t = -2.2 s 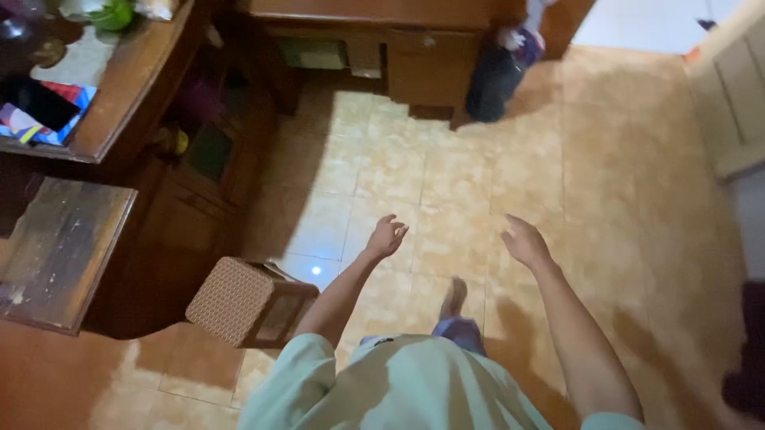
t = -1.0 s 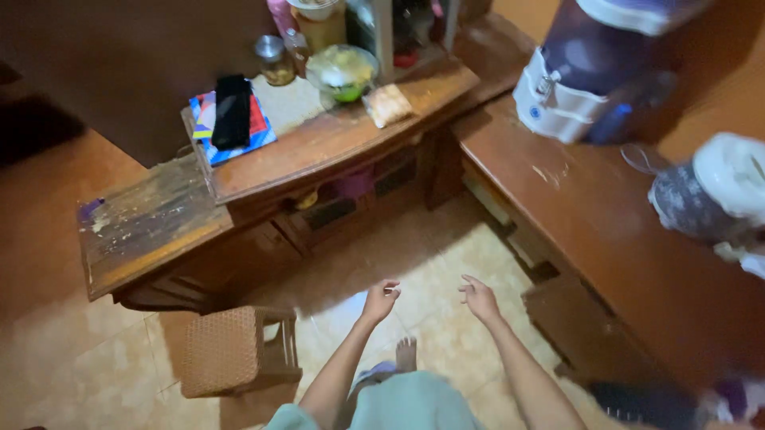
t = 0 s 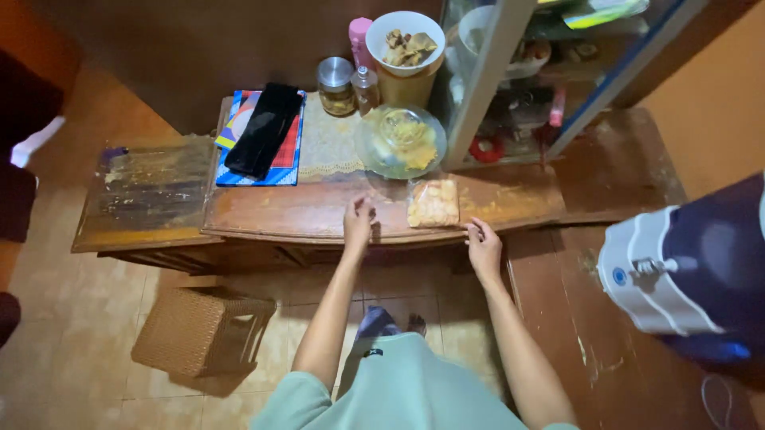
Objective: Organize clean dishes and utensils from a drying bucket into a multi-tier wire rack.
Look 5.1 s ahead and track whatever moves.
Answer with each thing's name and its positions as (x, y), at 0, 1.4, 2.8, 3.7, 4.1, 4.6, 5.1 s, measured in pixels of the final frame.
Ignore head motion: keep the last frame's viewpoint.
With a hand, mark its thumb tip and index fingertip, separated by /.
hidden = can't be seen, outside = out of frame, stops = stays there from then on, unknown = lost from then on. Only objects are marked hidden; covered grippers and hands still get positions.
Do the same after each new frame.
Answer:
clear bag of orange crackers: (433, 203) (433, 203) (433, 203) (433, 203) (433, 203) (433, 203) (424, 185)
left hand: (370, 204)/(368, 198) (372, 119)/(364, 110) (372, 123)/(369, 107) (377, 127)/(382, 122) (369, 128)/(374, 122) (373, 134)/(376, 126) (297, 117)/(280, 100)
right hand: (471, 225)/(472, 218) (432, 155)/(450, 152) (441, 170)/(438, 162) (435, 141)/(428, 141) (430, 140)/(425, 137) (433, 141)/(429, 136) (411, 162)/(423, 149)

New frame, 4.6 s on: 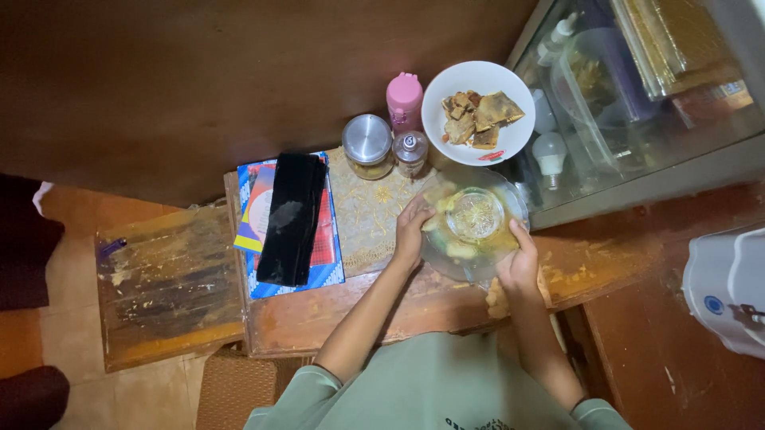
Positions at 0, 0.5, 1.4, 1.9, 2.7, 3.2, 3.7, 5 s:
black folded velvet cap with a gray smudge: (292, 219) (292, 219) (304, 221) (300, 220) (246, 201) (224, 200) (291, 231) (279, 231)
black folded velvet cap: hidden hidden hidden hidden hidden hidden (280, 197) (245, 242)
stack of books with blue patterned cover: (289, 227) (289, 227) (276, 226) (268, 229) (265, 250) (255, 251) stops
clear bag of orange crackers: (500, 299) (511, 286) stops
left hand: (431, 212)/(428, 192) (340, 223)/(314, 207) (276, 238)/(240, 239) (270, 236)/(269, 222) (262, 257)/(258, 239) (226, 249)/(228, 252) (243, 210)/(241, 204) (251, 260)/(223, 237)
right hand: (514, 222)/(505, 208) (514, 292)/(526, 270) (301, 236)/(336, 212) (307, 224)/(322, 215) (266, 193)/(254, 173) (254, 227)/(232, 177) (305, 222)/(345, 203) (299, 216)/(302, 194)

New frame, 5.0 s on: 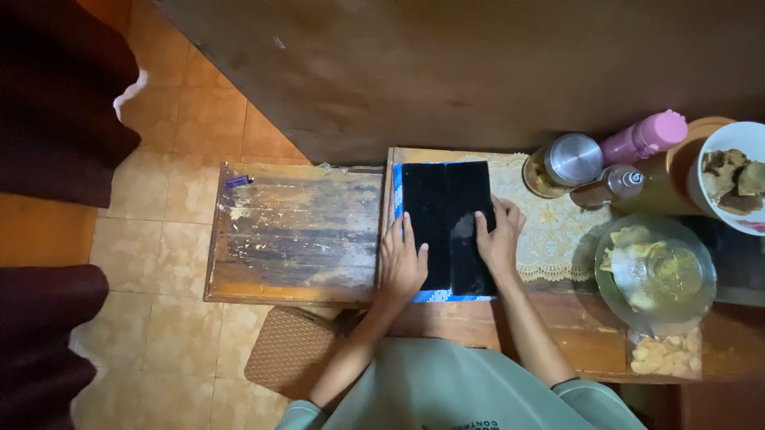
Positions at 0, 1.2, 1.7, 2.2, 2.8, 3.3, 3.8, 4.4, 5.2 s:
black folded velvet cap with a gray smudge: (471, 227) (505, 310) (569, 358) (562, 389) outside outside outside outside outside
black folded velvet cap: (424, 226) (462, 295) (518, 335) (513, 389) outside outside outside outside outside
stack of books with blue patterned cover: (443, 234) (482, 316) (544, 365) (539, 405) outside outside outside outside outside
left hand: (425, 245)/(403, 213) (460, 285)/(461, 269) (530, 355)/(531, 308) (515, 408)/(511, 369) outside outside outside outside outside
right hand: (479, 214)/(492, 194) (523, 302)/(514, 289) (594, 363)/(596, 325) (593, 402)/(596, 356) outside outside outside outside outside

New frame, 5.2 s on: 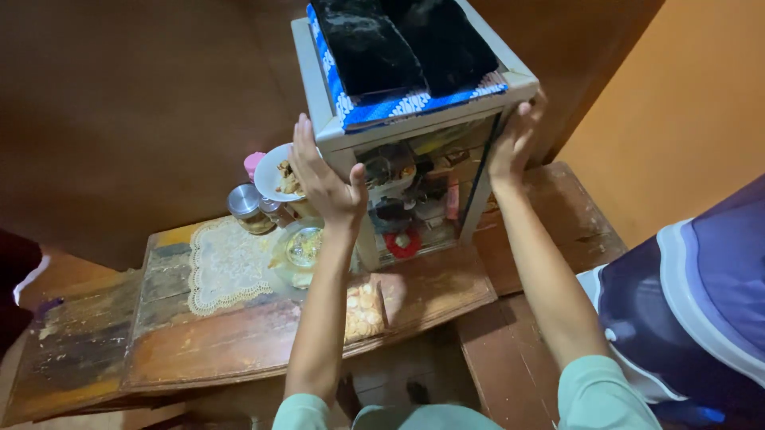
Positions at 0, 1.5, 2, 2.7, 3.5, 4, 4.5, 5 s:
clear bag of orange crackers: (363, 311) (357, 307) (390, 304) (344, 294) (303, 245) (326, 248) stops
left hand: (363, 168)/(308, 125) (342, 314)/(334, 304) (374, 314)/(373, 301) (322, 307)/(315, 295) (257, 251)/(253, 234) (263, 244)/(275, 234) (264, 246)/(274, 235) (251, 311)/(236, 284)
right hand: (527, 111)/(523, 84) (361, 308)/(371, 289) (402, 299)/(397, 295) (355, 291)/(348, 284) (313, 230)/(315, 211) (335, 270)/(345, 256) (341, 268)/(354, 256) (318, 315)/(332, 303)

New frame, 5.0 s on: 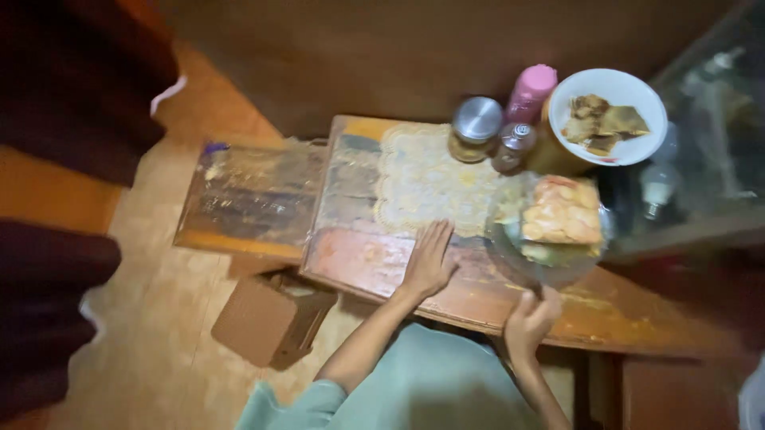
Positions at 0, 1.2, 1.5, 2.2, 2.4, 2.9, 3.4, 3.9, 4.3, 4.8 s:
purple plastic bowl: hidden hidden (455, 311) (451, 331) (450, 336) (448, 350) (404, 407) outside outside outside
purple lid with green vent: hidden hidden hidden hidden hidden (468, 354) (478, 429) outside outside outside
left hand: (461, 260)/(449, 222) (393, 378)/(406, 350) (369, 403)/(369, 380) (418, 334)/(421, 338) (423, 307)/(437, 311) (416, 327)/(439, 324) (372, 382)/(392, 380) outside outside outside
right hand: (534, 294)/(549, 285) (440, 369)/(444, 366) (461, 382)/(458, 374) (481, 340)/(478, 332) (484, 333)/(481, 325) (491, 351)/(487, 341) outside outside outside outside

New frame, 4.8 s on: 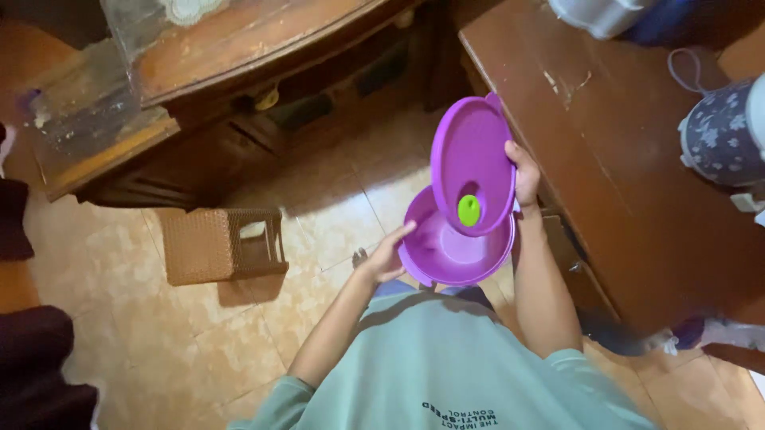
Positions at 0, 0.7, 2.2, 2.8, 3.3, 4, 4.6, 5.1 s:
purple plastic bowl: (458, 242) (517, 197) (611, 121) (617, 120) (609, 129) (498, 225) (564, 314) outside
purple lid with green vent: (473, 165) (521, 190) (601, 128) (607, 125) (601, 130) (496, 219) (559, 306) outside
left hand: (412, 224)/(435, 226) (469, 180)/(488, 183) (595, 129)/(595, 100) (602, 124)/(602, 95) (593, 143)/(592, 110) (478, 234)/(453, 220) (540, 314)/(528, 282) outside
right hand: (512, 143)/(490, 133) (566, 185)/(568, 170) (598, 132)/(626, 118) (598, 128)/(622, 110) (602, 130)/(626, 108) (518, 218)/(526, 208) (575, 314)/(586, 314) outside

